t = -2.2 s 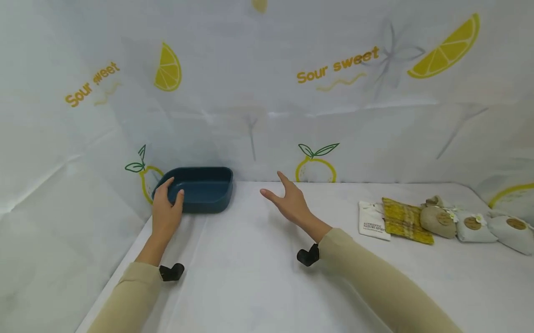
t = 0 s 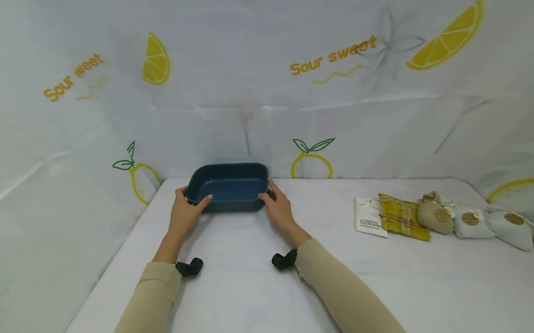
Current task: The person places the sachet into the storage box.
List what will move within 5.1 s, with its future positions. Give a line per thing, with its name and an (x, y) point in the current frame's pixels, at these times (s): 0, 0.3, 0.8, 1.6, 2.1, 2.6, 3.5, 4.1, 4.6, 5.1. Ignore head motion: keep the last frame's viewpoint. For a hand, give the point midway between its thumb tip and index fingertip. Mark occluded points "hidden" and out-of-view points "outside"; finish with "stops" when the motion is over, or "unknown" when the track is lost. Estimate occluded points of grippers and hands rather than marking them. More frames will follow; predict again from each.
dark blue storage box: (229, 187) (242, 186) (266, 187) (295, 186) stops
flat white printed sachet: (370, 216) (370, 216) (370, 216) (370, 216) (370, 216) (370, 216) (368, 207) (365, 203) (359, 190) (327, 173)
left hand: (203, 191) (218, 190) (243, 188) (272, 186) stops
right hand: (271, 185) (286, 186) (311, 187) (343, 187) (359, 179) (365, 202) (365, 207) (366, 197) (360, 186) (327, 171)

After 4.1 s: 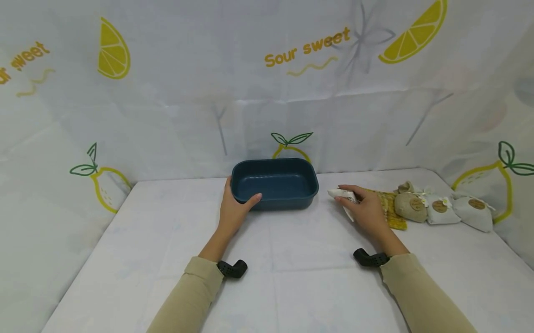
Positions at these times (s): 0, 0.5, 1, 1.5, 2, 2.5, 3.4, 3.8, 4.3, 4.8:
flat white printed sachet: (345, 198) (339, 186) (307, 170) (290, 171) (288, 187) (289, 186) (294, 187) stops
right hand: (345, 192) (338, 181) (306, 167) (291, 170) (288, 188) (286, 180) (342, 171) (371, 178) (370, 187) (370, 198)

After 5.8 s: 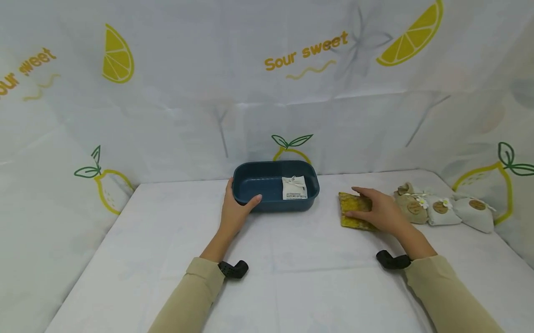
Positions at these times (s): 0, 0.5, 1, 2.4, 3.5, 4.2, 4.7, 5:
yellow plaid sachet: (358, 211) (355, 212) (349, 214) (340, 201) (294, 177) (264, 181) (262, 188) (261, 188)
right hand: (356, 202) (356, 206) (351, 212) (339, 199) (290, 174) (262, 179) (262, 188) (263, 188)

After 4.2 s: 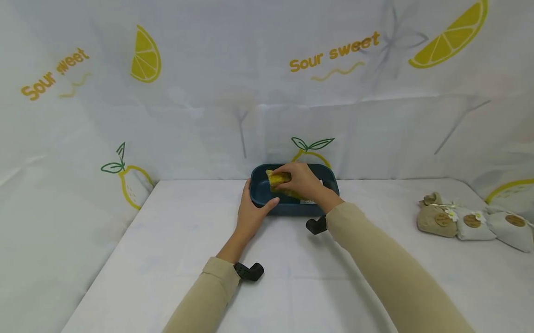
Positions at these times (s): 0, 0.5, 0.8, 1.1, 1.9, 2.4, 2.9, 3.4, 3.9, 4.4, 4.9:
brown burlap sachet: (437, 218) (437, 218) (437, 218) (437, 218) (437, 218) (437, 218) (437, 218) (437, 218) (434, 213) (420, 213) (419, 215)
right hand: (280, 181) (280, 190) (280, 190) (280, 187) (311, 179) (358, 192) (396, 196) (426, 201) (426, 208) (413, 208) (414, 211)

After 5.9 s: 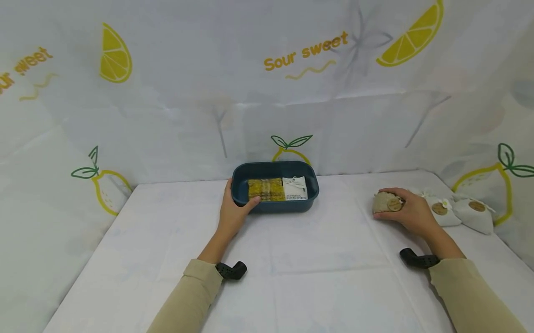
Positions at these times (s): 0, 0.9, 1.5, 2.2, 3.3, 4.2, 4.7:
brown burlap sachet: (387, 203) (323, 168) (273, 170) (250, 184) stops
right hand: (385, 203) (320, 169) (272, 171) (247, 184) (314, 163) (421, 181) (430, 193)

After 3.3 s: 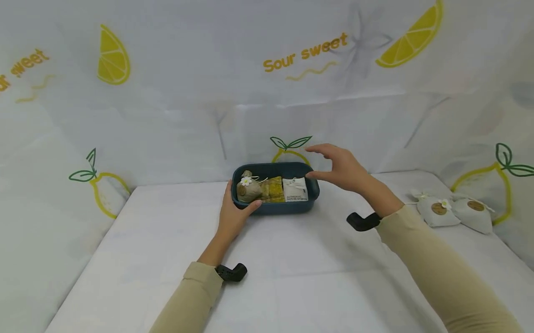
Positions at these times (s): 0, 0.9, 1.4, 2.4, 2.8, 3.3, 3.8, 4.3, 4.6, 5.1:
white sachet with round tag: (437, 212) (437, 212) (437, 212) (417, 207) (418, 207) (419, 207) (410, 194) (350, 168) (312, 170) (279, 173)
right hand: (314, 164) (420, 182) (430, 194) (411, 201) (415, 204) (419, 205) (409, 193) (349, 169) (313, 171) (280, 175)

